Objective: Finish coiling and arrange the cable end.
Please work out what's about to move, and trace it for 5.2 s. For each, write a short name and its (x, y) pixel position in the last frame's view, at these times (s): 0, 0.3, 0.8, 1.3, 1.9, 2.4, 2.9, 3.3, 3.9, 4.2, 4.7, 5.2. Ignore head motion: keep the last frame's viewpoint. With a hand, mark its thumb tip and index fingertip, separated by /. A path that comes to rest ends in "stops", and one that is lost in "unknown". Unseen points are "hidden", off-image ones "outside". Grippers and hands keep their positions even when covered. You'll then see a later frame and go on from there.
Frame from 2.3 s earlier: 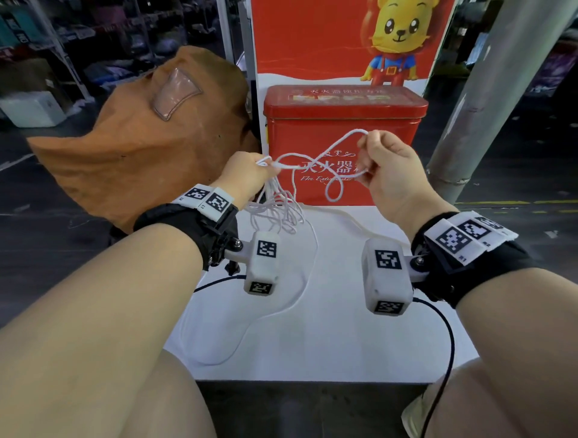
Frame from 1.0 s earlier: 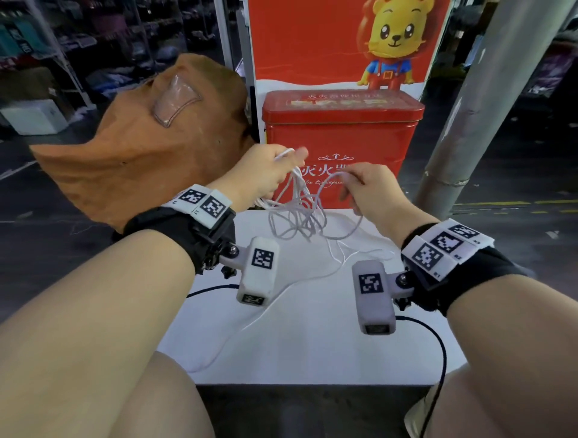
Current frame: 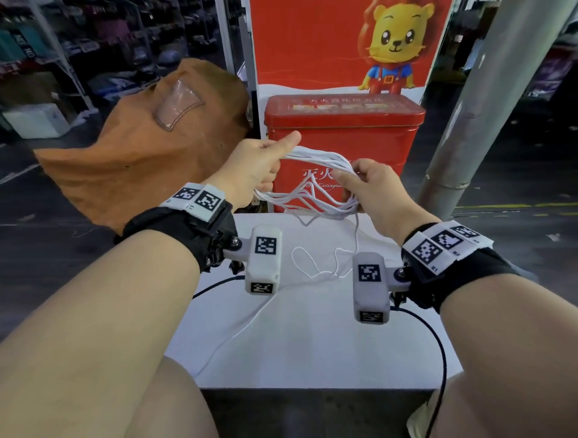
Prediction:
white USB cable: (310, 185) (313, 182) (306, 176) (303, 199) (312, 178) (301, 192) (308, 175) (274, 168) (283, 184) (285, 194) (293, 210) (295, 206)
left hand: (298, 136)/(286, 157) (298, 140)/(284, 165) (286, 130)/(281, 155) (304, 138)/(289, 160) (292, 130)/(284, 153) (297, 137)/(281, 156) (287, 128)/(286, 139) (239, 123)/(242, 142) (265, 143)/(264, 154) (276, 147)/(275, 161) (296, 157)/(302, 172) (294, 164)/(293, 179)
right hand: (333, 171)/(336, 181) (350, 162)/(342, 161) (302, 185)/(335, 164) (295, 182)/(302, 176) (289, 218)/(312, 222) (310, 178)/(330, 157) (329, 160)/(326, 179) (340, 204)/(328, 203) (319, 210)/(304, 200) (319, 203)/(314, 206) (303, 198)/(298, 189) (301, 193)/(311, 192)

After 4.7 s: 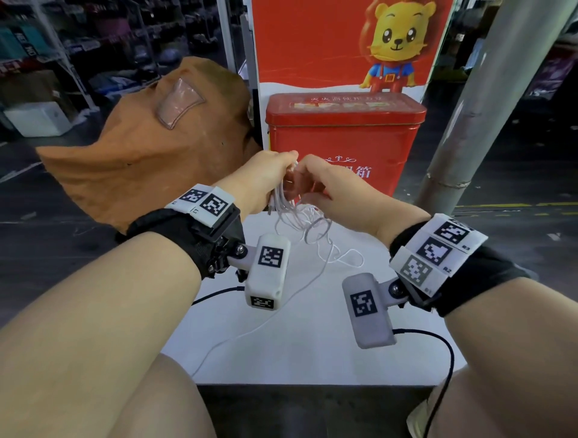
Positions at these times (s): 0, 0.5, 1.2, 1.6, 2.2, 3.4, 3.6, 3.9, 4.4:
white USB cable: (294, 208) (296, 204) (309, 215) (322, 176) (314, 205) (322, 184) (319, 175) (322, 170) (298, 190)
left hand: (298, 155)/(303, 169) (296, 162)/(294, 177) (335, 166)/(318, 187) (303, 128)/(289, 146) (328, 153)/(304, 176) (304, 121)/(282, 150) (300, 112)/(280, 144) (295, 128)/(280, 159) (300, 161)/(290, 181)
right hand: (304, 195)/(299, 186) (303, 191)/(312, 189) (335, 165)/(346, 157) (349, 155)/(359, 178) (344, 146)/(354, 178) (340, 147)/(319, 164) (326, 176)/(333, 191) (352, 142)/(353, 145) (282, 191)/(319, 196)

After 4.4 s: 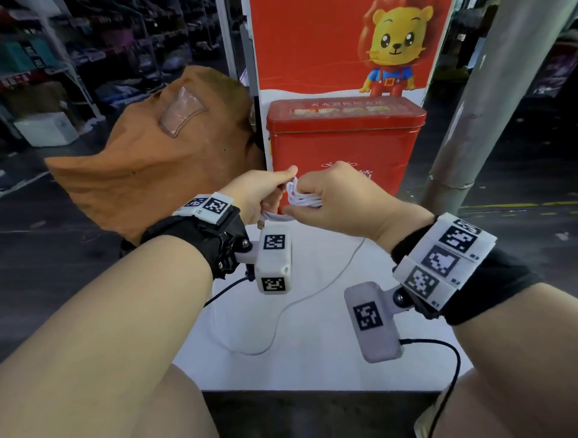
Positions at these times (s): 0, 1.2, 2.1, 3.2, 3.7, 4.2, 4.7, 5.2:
white USB cable: (298, 197) (334, 168) (313, 161) (309, 193) (312, 196) (302, 188) (275, 151) (285, 174)
left hand: (301, 167)/(291, 188) (293, 134)/(291, 169) (267, 111)/(254, 150) (283, 147)/(262, 175) (295, 160)/(275, 187) (279, 138)/(267, 164) (230, 117)/(233, 144) (256, 136)/(252, 162)
right hand: (282, 199)/(318, 203) (359, 146)/(354, 166) (377, 152)/(355, 183) (344, 157)/(350, 180) (346, 145)/(354, 178) (343, 165)/(320, 214) (356, 225)/(377, 238) (325, 172)/(321, 189)

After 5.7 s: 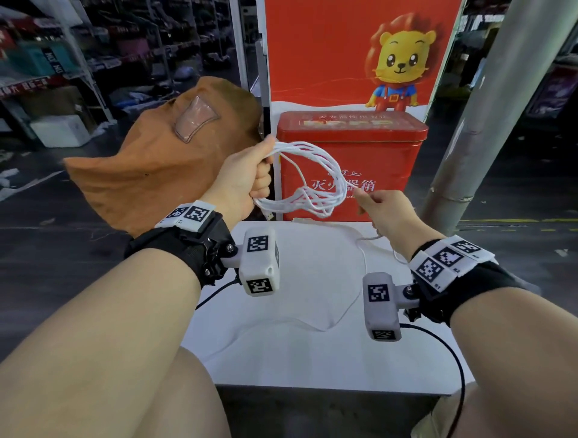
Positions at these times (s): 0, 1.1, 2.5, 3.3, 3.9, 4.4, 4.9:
white USB cable: (305, 181) (300, 207) (267, 185) (319, 200) (295, 184) (315, 194) (315, 185)
left hand: (271, 136)/(267, 160) (312, 189)/(308, 191) (253, 162)/(259, 171) (299, 175)/(306, 180) (269, 150)/(263, 167) (297, 157)/(287, 177) (291, 146)/(278, 168)
right hand: (352, 186)/(357, 214) (315, 207)/(313, 207) (396, 214)/(377, 210) (367, 175)/(356, 185) (383, 209)/(377, 220) (329, 245)/(332, 248) (366, 197)/(367, 216)

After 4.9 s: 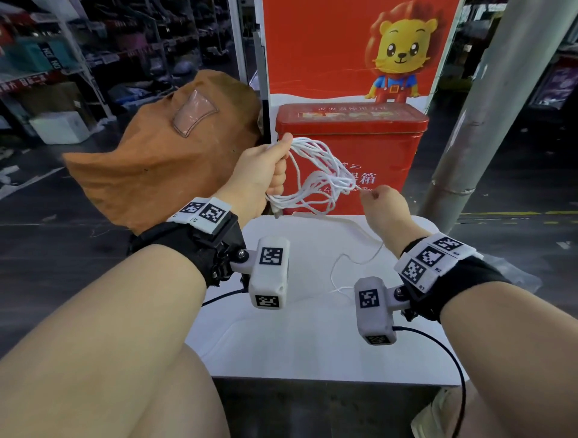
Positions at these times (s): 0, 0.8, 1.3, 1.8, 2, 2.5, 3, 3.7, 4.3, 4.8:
white USB cable: (314, 177) (287, 181) (308, 208) (300, 199) (304, 209) (327, 230) (333, 232) (322, 188) (333, 159) (342, 188)
left hand: (289, 137)/(276, 160) (275, 153)/(272, 160) (319, 174)/(311, 183) (293, 163)/(296, 172) (312, 176)/(317, 185) (331, 174)/(319, 200) (336, 177)/(315, 198) (299, 165)/(290, 186) (295, 109)/(283, 134) (317, 150)/(309, 174)
right hand: (366, 189)/(366, 208) (340, 207)/(325, 206) (311, 193)/(321, 186) (326, 195)/(325, 200) (306, 203)/(306, 205) (314, 195)/(338, 189) (325, 192)/(326, 213) (346, 161)/(344, 166) (362, 138)/(365, 151) (381, 131)/(390, 169)

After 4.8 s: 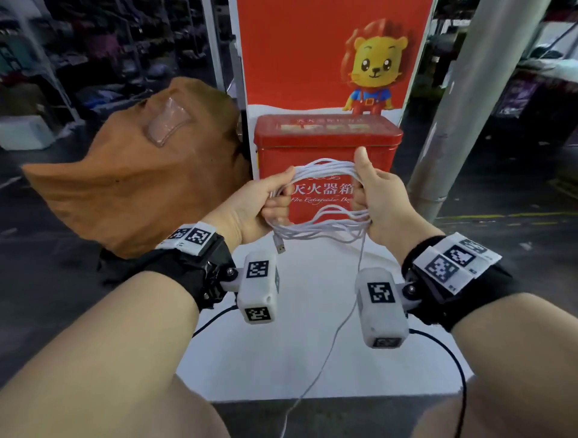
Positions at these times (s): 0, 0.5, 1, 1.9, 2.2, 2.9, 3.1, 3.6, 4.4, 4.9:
white USB cable: (322, 204) (316, 199) (311, 202) (291, 188) (292, 186) (294, 192) (297, 194) (296, 197) (295, 199) (286, 197)
left hand: (296, 166)/(288, 191) (290, 161)/(294, 181) (287, 164)/(275, 184) (257, 157)/(259, 173) (258, 156)/(266, 164) (265, 163)/(271, 171) (271, 165)/(275, 174) (273, 167)/(277, 178) (273, 172)/(276, 180) (262, 167)/(269, 176)
right hand: (358, 148)/(367, 185) (347, 171)/(332, 193) (343, 183)/(327, 213) (350, 185)/(345, 196) (361, 199)/(352, 213) (345, 179)/(341, 199) (351, 181)/(345, 193) (361, 183)/(349, 188) (361, 183)/(348, 178) (337, 194)/(334, 196)

